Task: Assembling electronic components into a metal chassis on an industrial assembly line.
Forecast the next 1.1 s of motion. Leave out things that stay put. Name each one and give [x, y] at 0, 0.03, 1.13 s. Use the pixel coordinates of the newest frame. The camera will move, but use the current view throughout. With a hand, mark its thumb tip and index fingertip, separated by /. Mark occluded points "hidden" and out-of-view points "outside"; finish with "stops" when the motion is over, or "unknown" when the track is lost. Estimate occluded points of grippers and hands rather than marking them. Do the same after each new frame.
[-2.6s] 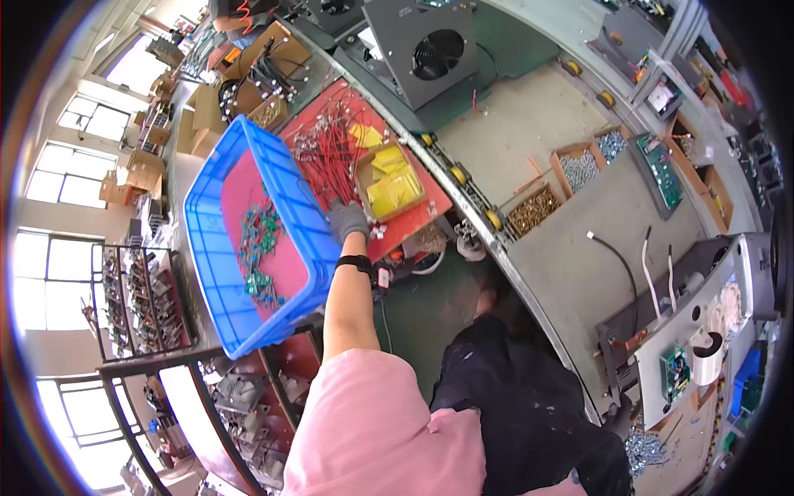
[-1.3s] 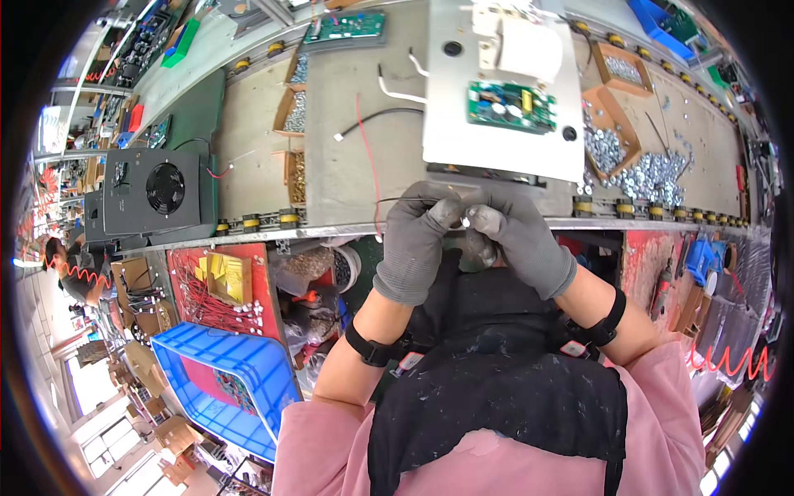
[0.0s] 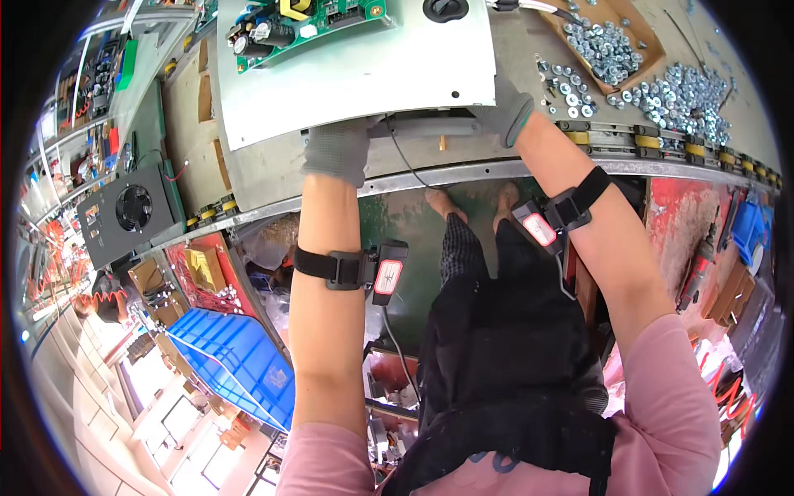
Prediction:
metal chassis with electronic components: [360, 56] [357, 59] [360, 72]
thin red and black wire with white connector: [402, 154] [400, 156] [423, 193]
right hand: [428, 67]/[428, 65] [429, 65]/[429, 65] [411, 101]/[409, 84]

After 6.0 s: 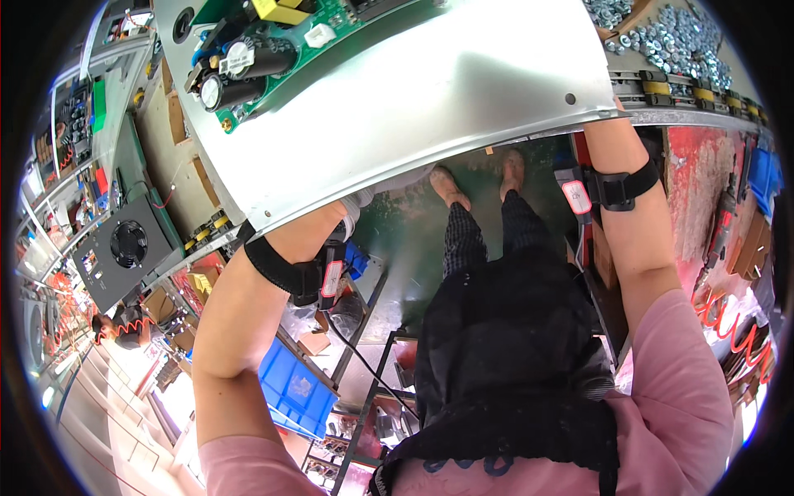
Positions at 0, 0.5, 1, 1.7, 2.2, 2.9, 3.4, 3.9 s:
left hand: [420, 139]/[409, 107] [420, 146]/[407, 102] [431, 146]/[418, 107] [395, 164]/[404, 131] [403, 111]/[387, 87] [250, 110]/[228, 120] [264, 91]/[241, 97] [397, 110]/[385, 97]

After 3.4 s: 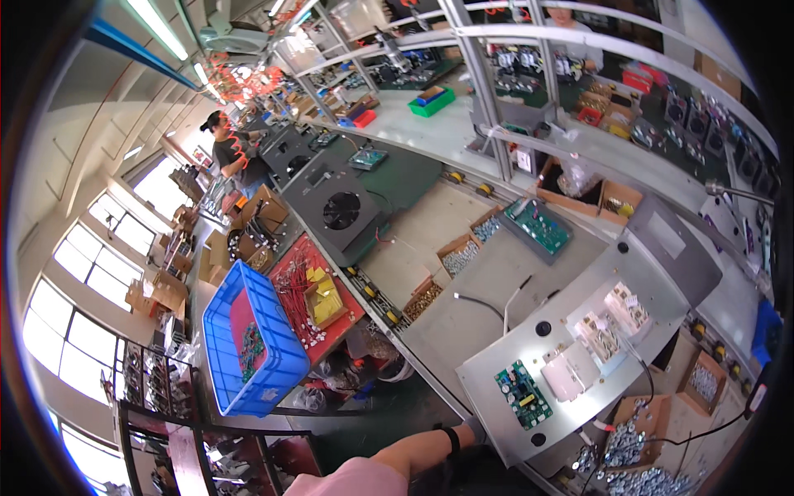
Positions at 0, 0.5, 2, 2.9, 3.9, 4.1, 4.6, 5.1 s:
thin red and black wire with white connector: hidden hidden [515, 446] hidden [385, 442] [415, 445] [472, 446] hidden
silver pneumatic driver with long socket bit: hidden hidden [607, 393] [632, 395] hidden hidden hidden hidden
left hand: [514, 377]/[510, 370] [519, 425]/[523, 417] [503, 421]/[511, 414] [488, 437]/[502, 423] [386, 419]/[401, 402] [412, 429]/[435, 429] [465, 454]/[480, 447] [516, 438]/[533, 427]

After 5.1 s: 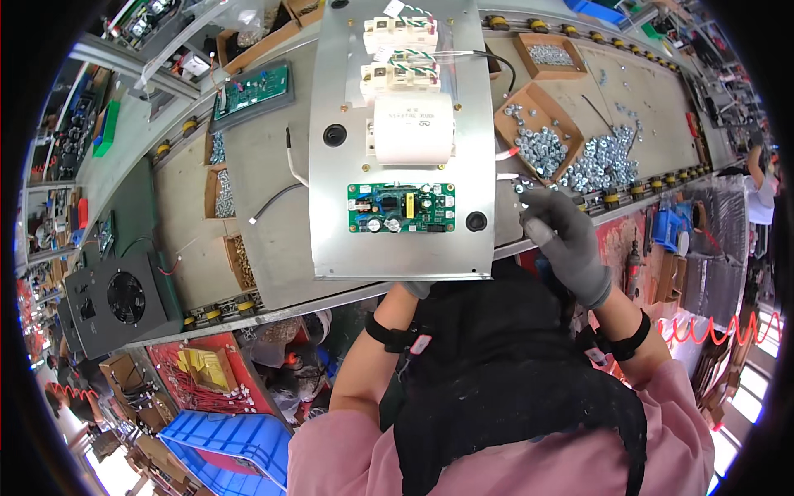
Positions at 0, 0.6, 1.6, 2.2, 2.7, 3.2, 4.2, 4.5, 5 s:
metal chassis with electronic components: [403, 130] [403, 130] [403, 130] [403, 130] [403, 130] [403, 115] [374, 176] [371, 174] [323, 179]
thin red and black wire with white connector: hidden hidden hidden [476, 223] [217, 190] stops
left hand: [455, 250]/[456, 226] [389, 207]/[413, 186] [402, 206]/[430, 188] [417, 239]/[424, 217] [397, 280]/[397, 259] [400, 276]/[387, 257] [280, 278]/[283, 264] [251, 301]/[262, 290] [228, 315]/[236, 299]
right hand: [531, 225]/[528, 199] [493, 247]/[487, 207] [494, 246]/[487, 204] [491, 245]/[486, 205] [602, 40]/[575, 16] [473, 40]/[461, 36] [545, 118]/[541, 116] [592, 244]/[585, 240] [636, 256]/[620, 260]

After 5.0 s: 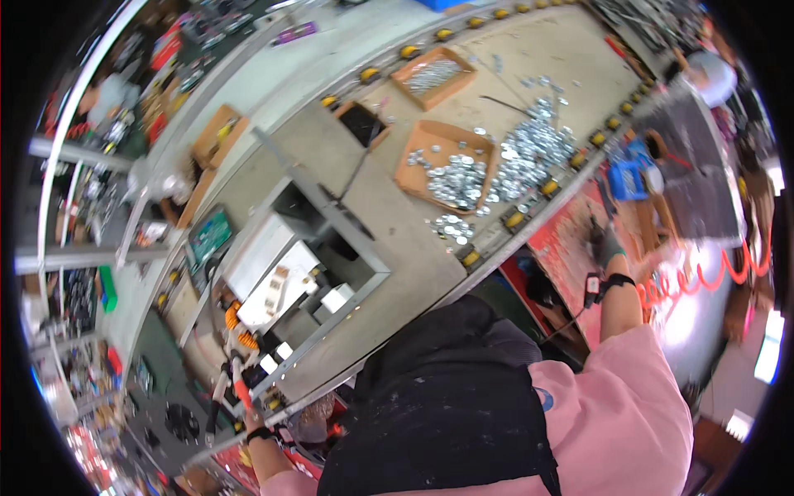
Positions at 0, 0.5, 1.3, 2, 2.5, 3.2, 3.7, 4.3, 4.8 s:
red pneumatic screwdriver: [598, 236] [599, 242] [170, 414] [143, 442] [151, 458] [174, 402] [181, 372] [191, 345] [187, 356]
thick white cable with black sleeve: [218, 397] [218, 397] [179, 288] [178, 335] [183, 329] [198, 311] stops
left hand: [265, 410]/[267, 396] [231, 382]/[229, 373] [235, 278]/[246, 274] [203, 343]/[229, 348] [197, 346]/[219, 349] [231, 357]/[231, 354] [263, 329]/[263, 325] [262, 324]/[267, 325] [261, 319]/[267, 322]
right hand: [611, 220]/[597, 231] [586, 231]/[601, 229] [166, 480]/[148, 317] [169, 429]/[143, 390] [184, 445]/[156, 417] [181, 433]/[146, 395] [198, 363]/[173, 324] [221, 325]/[210, 302] [217, 330]/[202, 321]

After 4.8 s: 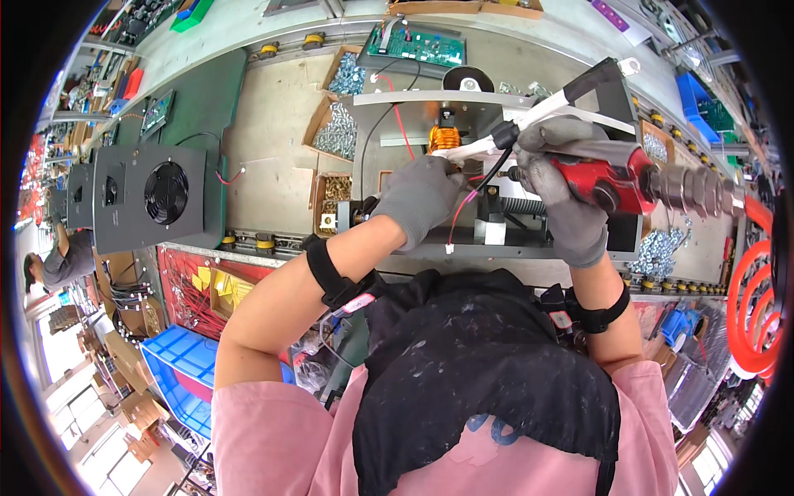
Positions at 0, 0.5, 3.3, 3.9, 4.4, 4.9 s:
red pneumatic screwdriver: [595, 180] [582, 171] hidden [750, 324] [734, 252] [698, 211]
small green circuit board: hidden hidden [115, 368] [652, 291] [575, 201] [564, 216]
left hand: [459, 176]/[442, 180] [424, 159]/[431, 156] [114, 372]/[104, 367] [640, 289]/[654, 282] [567, 203]/[576, 199] [539, 225]/[557, 222]
right hand: [529, 163]/[539, 139] [512, 162]/[525, 145] unknown

